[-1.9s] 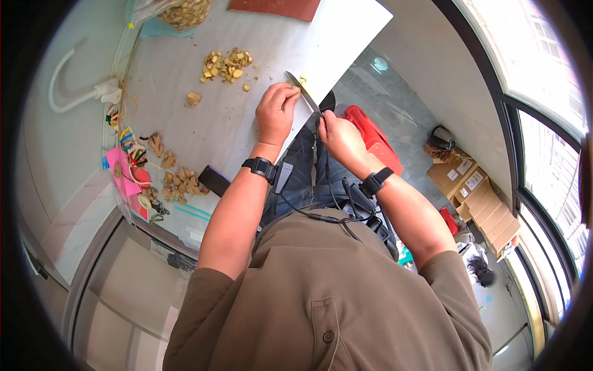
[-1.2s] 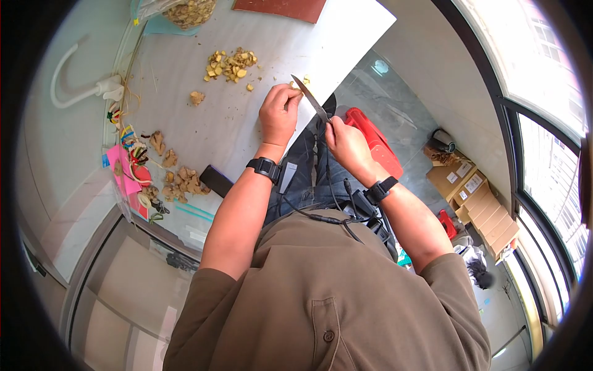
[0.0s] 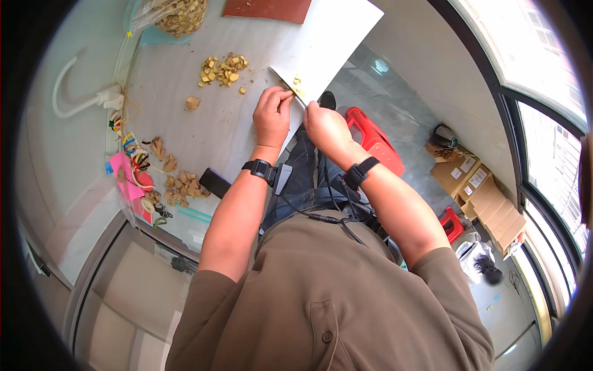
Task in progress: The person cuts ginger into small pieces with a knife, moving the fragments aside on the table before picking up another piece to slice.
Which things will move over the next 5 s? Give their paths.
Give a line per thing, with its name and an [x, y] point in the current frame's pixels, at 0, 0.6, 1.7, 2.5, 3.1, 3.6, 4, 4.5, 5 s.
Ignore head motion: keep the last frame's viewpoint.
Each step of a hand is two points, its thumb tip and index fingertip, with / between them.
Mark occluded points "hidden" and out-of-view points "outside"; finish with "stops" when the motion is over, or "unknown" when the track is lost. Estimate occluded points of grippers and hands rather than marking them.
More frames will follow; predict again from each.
kitchen knife: [293, 91] [302, 97] [307, 103] [303, 100] [300, 99] [302, 101] [309, 109] [294, 91] [299, 97]
right hand: [308, 115]/[315, 117] [315, 122]/[324, 124] [318, 128]/[326, 130] [312, 124]/[320, 127] [312, 126]/[321, 129] [311, 123]/[318, 125] [318, 131]/[325, 133] [304, 116]/[311, 118] [309, 121]/[316, 124]

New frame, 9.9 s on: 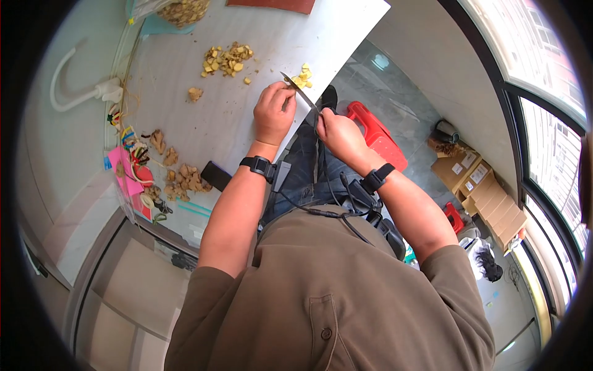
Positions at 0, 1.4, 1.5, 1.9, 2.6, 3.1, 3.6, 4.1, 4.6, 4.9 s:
kitchen knife: [305, 96] [310, 96] [310, 97] [307, 97] [298, 88] [303, 95] [295, 89] [300, 97] [296, 94] [295, 90]
right hand: [317, 120]/[326, 122] [322, 121]/[329, 122] [321, 120]/[329, 122] [320, 120]/[330, 123] [309, 110]/[317, 113] [318, 119]/[325, 122] [307, 113]/[316, 117] [313, 121]/[321, 123] [310, 119]/[320, 121] [307, 113]/[315, 115]

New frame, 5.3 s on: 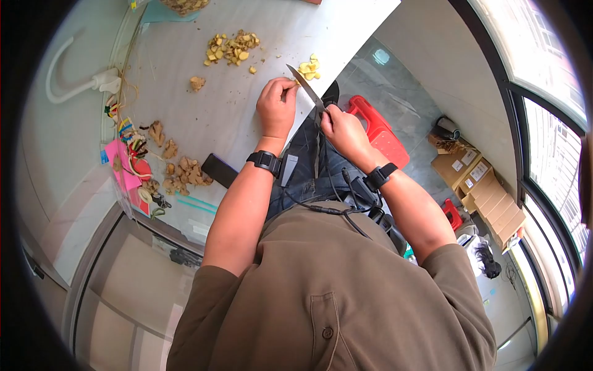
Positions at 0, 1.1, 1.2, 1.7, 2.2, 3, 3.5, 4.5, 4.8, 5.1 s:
kitchen knife: [309, 90] [308, 90] [308, 90] [310, 89] [309, 91] [309, 92] [308, 93] [322, 77] [333, 74] [325, 76]
small bunch of ginger slices: [309, 68] [309, 68] [309, 68] [309, 68] [309, 68] [309, 68] [309, 68] [307, 74] [308, 67] [270, 51]
right hand: [322, 115]/[330, 118] [320, 115]/[328, 118] [321, 115]/[328, 118] [323, 114]/[331, 117] [324, 116]/[333, 119] [323, 117]/[329, 120] [322, 116]/[331, 119] [327, 106]/[329, 108] [337, 100]/[338, 103] [333, 102]/[336, 105]

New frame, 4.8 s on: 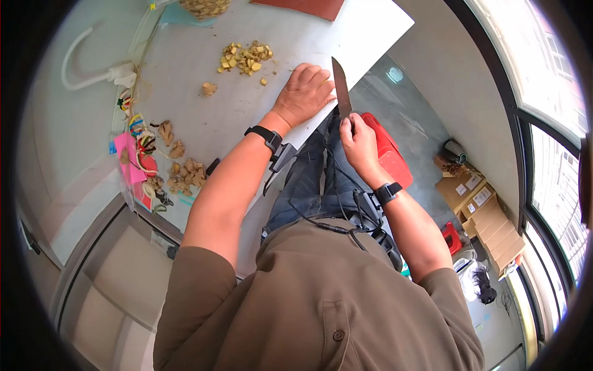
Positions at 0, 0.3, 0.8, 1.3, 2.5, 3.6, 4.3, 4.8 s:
kitchen knife: [342, 93] [334, 94] [327, 89] [326, 76] [314, 81] [324, 69] [318, 65] [318, 67]
small bunch of ginger slices: [318, 83] [282, 64] [247, 62] stops
left hand: [330, 95]/[331, 84] [303, 73]/[302, 69] [255, 56]/[235, 41] [260, 57]/[232, 36] [267, 109]/[261, 93] stops
right hand: [343, 119]/[345, 122] [339, 121]/[342, 124] [336, 114]/[339, 116] [339, 99]/[345, 103] [318, 102]/[318, 115] [346, 82]/[354, 93] [340, 72]/[347, 90] [339, 74]/[346, 91]

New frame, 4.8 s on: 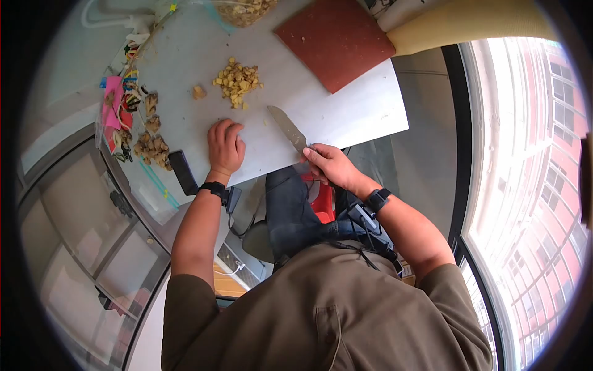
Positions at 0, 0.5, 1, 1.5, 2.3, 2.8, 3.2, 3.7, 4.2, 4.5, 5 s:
kitchen knife: [293, 133] [290, 129] [293, 127] [293, 124] [275, 125] [258, 139] [242, 156] [249, 158] [244, 152] [246, 154] [252, 157]
knobby ginger root: [152, 123] [152, 123] [152, 123] [152, 123] [152, 123] [152, 123] [152, 123] [155, 120] [153, 124] [156, 129] [262, 138]
left hand: [238, 138]/[241, 125] [238, 137]/[240, 125] [238, 138]/[240, 125] [238, 138]/[240, 125] [238, 141]/[236, 135] [238, 150]/[233, 145] [225, 169]/[220, 158] [158, 138]/[151, 127] [158, 133]/[148, 127] [160, 135]/[153, 132] [262, 150]/[259, 138]
right hand: [305, 150]/[304, 164] [303, 146]/[302, 159] [304, 145]/[301, 157] [302, 145]/[298, 157] [278, 147]/[271, 153] [264, 158]/[259, 156] [248, 172]/[252, 167] [253, 171]/[256, 166] [251, 171]/[253, 169] [254, 177]/[258, 172] [263, 181]/[265, 175]

